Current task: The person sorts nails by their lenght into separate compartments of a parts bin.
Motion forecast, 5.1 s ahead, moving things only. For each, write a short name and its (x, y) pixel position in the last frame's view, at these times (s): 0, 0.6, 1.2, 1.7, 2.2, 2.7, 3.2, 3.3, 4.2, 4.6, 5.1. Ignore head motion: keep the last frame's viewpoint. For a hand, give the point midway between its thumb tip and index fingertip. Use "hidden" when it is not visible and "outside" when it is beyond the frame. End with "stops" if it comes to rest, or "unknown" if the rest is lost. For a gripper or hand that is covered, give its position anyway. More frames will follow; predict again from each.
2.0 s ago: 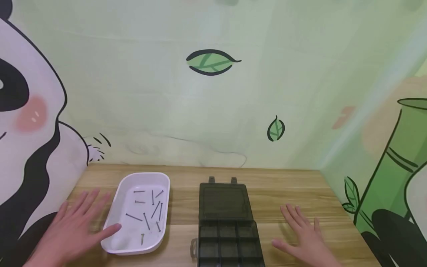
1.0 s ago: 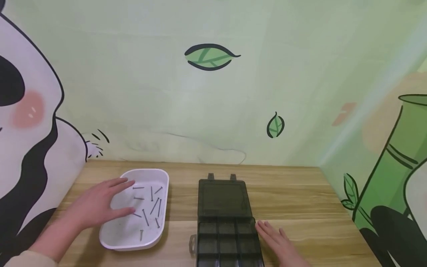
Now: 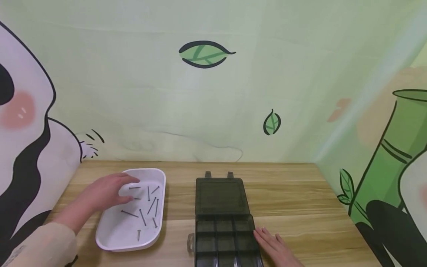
short metal nail: (135, 188) (135, 188) (136, 187) (136, 187) (140, 187) (145, 187) (150, 188) (155, 189) hidden hidden hidden
left hand: (141, 186) (142, 187) (142, 187) (140, 188) (142, 189) (141, 186) (156, 184) (161, 186) (199, 207) (203, 214) (204, 217)

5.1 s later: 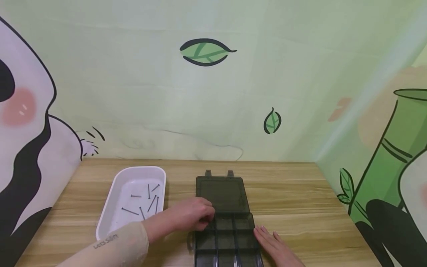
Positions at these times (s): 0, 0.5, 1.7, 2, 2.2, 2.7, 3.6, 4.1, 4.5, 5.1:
short metal nail: (136, 196) (136, 196) (136, 196) (136, 196) (136, 196) (136, 196) (137, 197) (142, 194) (147, 190) hidden
left hand: (204, 215) (193, 204) (146, 188) (144, 190) (143, 192) (144, 193) (142, 193) (141, 192) (152, 187) (182, 193)

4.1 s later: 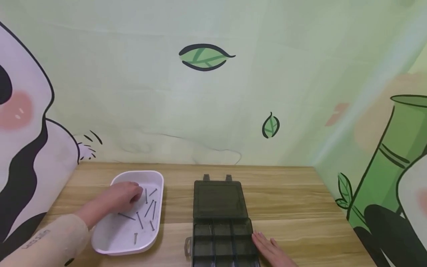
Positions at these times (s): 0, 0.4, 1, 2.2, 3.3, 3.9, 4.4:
short metal nail: (140, 198) (145, 195) hidden hidden (203, 232) stops
left hand: (139, 196) (150, 192) (180, 197) (201, 219) (168, 196) (146, 197) (137, 204)

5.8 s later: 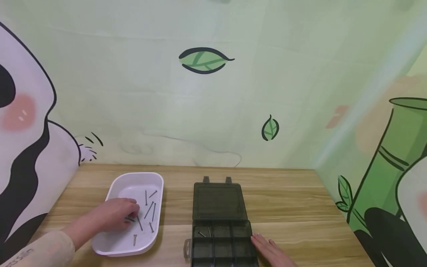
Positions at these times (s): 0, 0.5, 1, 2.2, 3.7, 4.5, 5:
long metal nail: (129, 219) (130, 220) (130, 219) (172, 205) hidden (220, 229) (218, 233)
left hand: (135, 214) (134, 213) (134, 212) (169, 197) (217, 215) (220, 220) (212, 213)

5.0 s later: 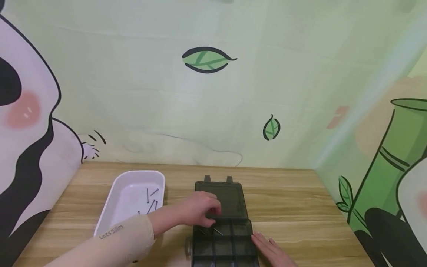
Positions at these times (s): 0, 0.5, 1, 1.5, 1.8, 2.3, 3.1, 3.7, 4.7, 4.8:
left hand: (213, 212) (188, 195) (163, 184) (154, 187) (153, 191) (151, 194) (150, 195) (147, 196) (145, 192) (147, 191)

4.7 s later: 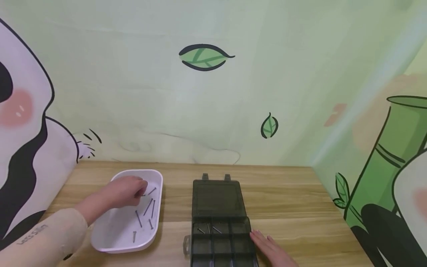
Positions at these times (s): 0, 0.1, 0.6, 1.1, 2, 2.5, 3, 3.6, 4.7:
long metal nail: (143, 195) (146, 194) (170, 197) hidden hidden hidden hidden (224, 230) (224, 230)
left hand: (143, 191) (145, 190) (167, 192) (191, 197) (220, 210) (220, 214) (221, 214) (209, 204) (162, 182)

